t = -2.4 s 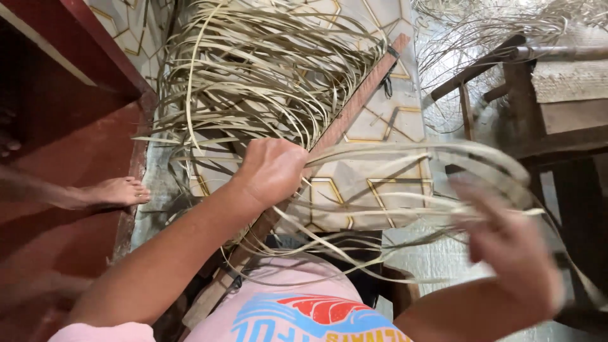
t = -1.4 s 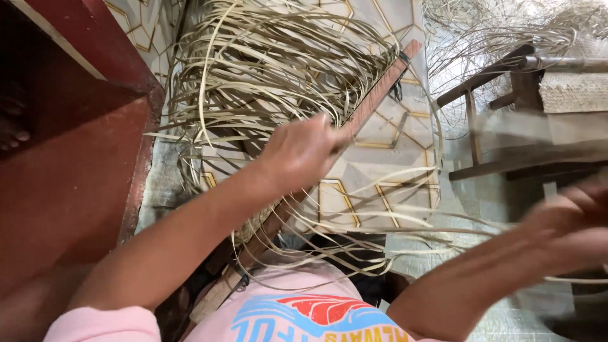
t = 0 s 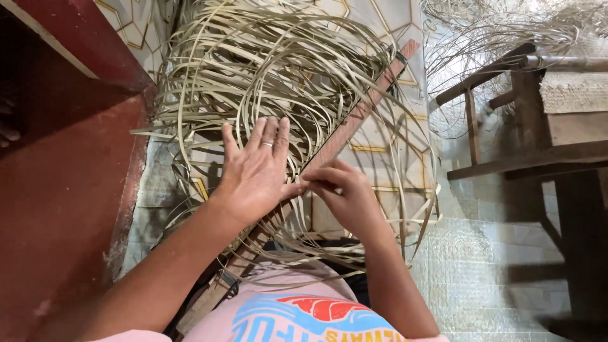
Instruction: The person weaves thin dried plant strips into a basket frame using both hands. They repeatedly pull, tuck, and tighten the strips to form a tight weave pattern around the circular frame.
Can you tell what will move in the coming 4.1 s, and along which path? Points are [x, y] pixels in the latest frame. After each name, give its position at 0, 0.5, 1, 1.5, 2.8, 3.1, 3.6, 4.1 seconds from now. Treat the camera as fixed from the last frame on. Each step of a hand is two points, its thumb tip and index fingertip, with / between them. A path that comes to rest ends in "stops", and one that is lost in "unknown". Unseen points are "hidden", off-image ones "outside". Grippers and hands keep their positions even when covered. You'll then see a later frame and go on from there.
dried plant strip weaving clipped to a wooden slat: [296, 143] [290, 142] [282, 143] [283, 141] [287, 142] [285, 140] [285, 142] [290, 143]
left hand: [306, 187]/[286, 120] [239, 162]/[245, 157] [224, 196]/[241, 192] [226, 186]/[227, 195] [251, 173]/[253, 167] [253, 171]/[249, 171] [290, 216]/[316, 217] [283, 242]/[322, 233]
right hand: [308, 185]/[304, 178] [294, 175]/[298, 172] [288, 186]/[280, 141] [272, 186]/[277, 187] [298, 173]/[294, 165] [293, 164]/[282, 160] [288, 165]/[295, 168] [553, 272]/[591, 260]

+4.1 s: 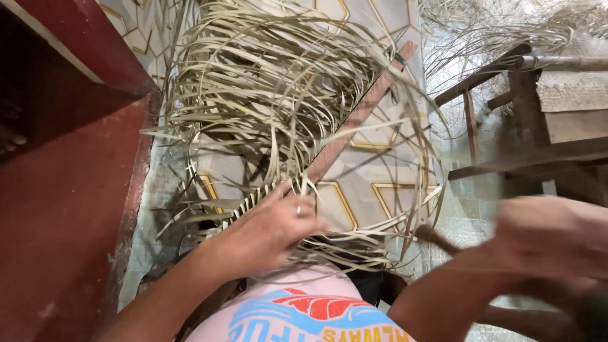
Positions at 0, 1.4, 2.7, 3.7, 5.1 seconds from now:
dried plant strip weaving clipped to a wooden slat: [295, 141] [285, 138] [292, 144] [299, 164] [267, 137]
left hand: [289, 236]/[326, 227] [289, 198]/[291, 210] [257, 189]/[258, 194] [259, 189]/[258, 197] unknown
right hand: [548, 258]/[584, 247] [297, 157]/[295, 147] [296, 178]/[296, 168] [314, 203]/[312, 193] unknown

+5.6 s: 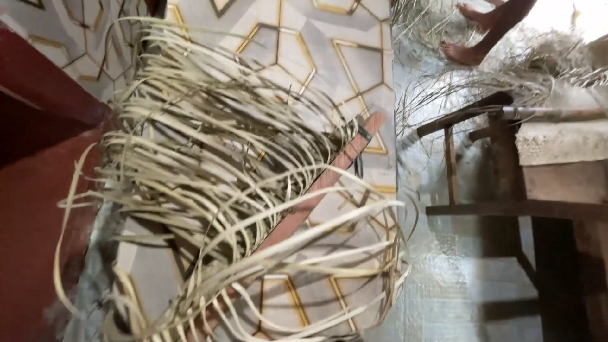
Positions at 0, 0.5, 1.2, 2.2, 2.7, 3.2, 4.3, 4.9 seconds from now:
dried plant strip weaving clipped to a wooden slat: [249, 214] [249, 214] [266, 191] [248, 197] [232, 219] [242, 216] [250, 205] [263, 209]

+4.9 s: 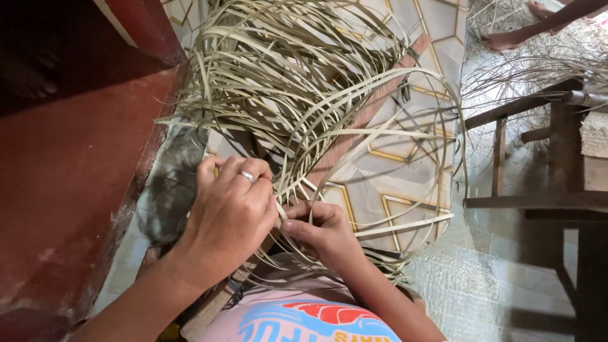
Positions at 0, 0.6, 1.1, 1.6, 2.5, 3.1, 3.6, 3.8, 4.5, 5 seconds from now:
dried plant strip weaving clipped to a wooden slat: [304, 141] [310, 132] [307, 136] [307, 138] [306, 136] [309, 135] [307, 135] [308, 133] [308, 132] [314, 131]
left hand: [268, 187]/[266, 196] [283, 188]/[285, 188] [271, 197]/[275, 198] [279, 193]/[264, 203] [279, 194]/[283, 190] [281, 187]/[281, 196] [278, 200]/[282, 193] [287, 190]/[280, 193] [289, 190]/[283, 193] [290, 180]/[282, 189]
right hand: [284, 225]/[288, 222] [313, 187]/[321, 176] [301, 221]/[301, 222] [283, 217]/[281, 218] [313, 172]/[323, 163] [306, 207]/[304, 204] [346, 198]/[343, 183] [310, 193]/[316, 187] [319, 228]/[324, 207] [290, 195]/[293, 191]

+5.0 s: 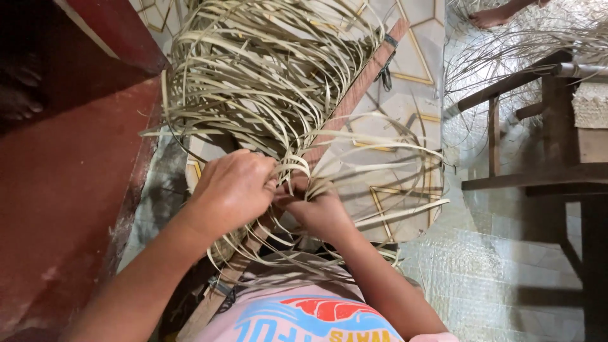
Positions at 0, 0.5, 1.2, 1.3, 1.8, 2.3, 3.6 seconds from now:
left hand: [270, 180]/[263, 190] [271, 191]/[269, 189] [268, 183]/[268, 190] [272, 180]/[268, 189] [279, 179]/[273, 184] [282, 178]/[284, 177] [273, 172]/[284, 181]
right hand: [275, 195]/[279, 191] [337, 181]/[344, 168] [317, 206]/[328, 191] [300, 231]/[308, 211] [305, 212]/[299, 210] [321, 170]/[320, 163] [312, 200]/[309, 195]

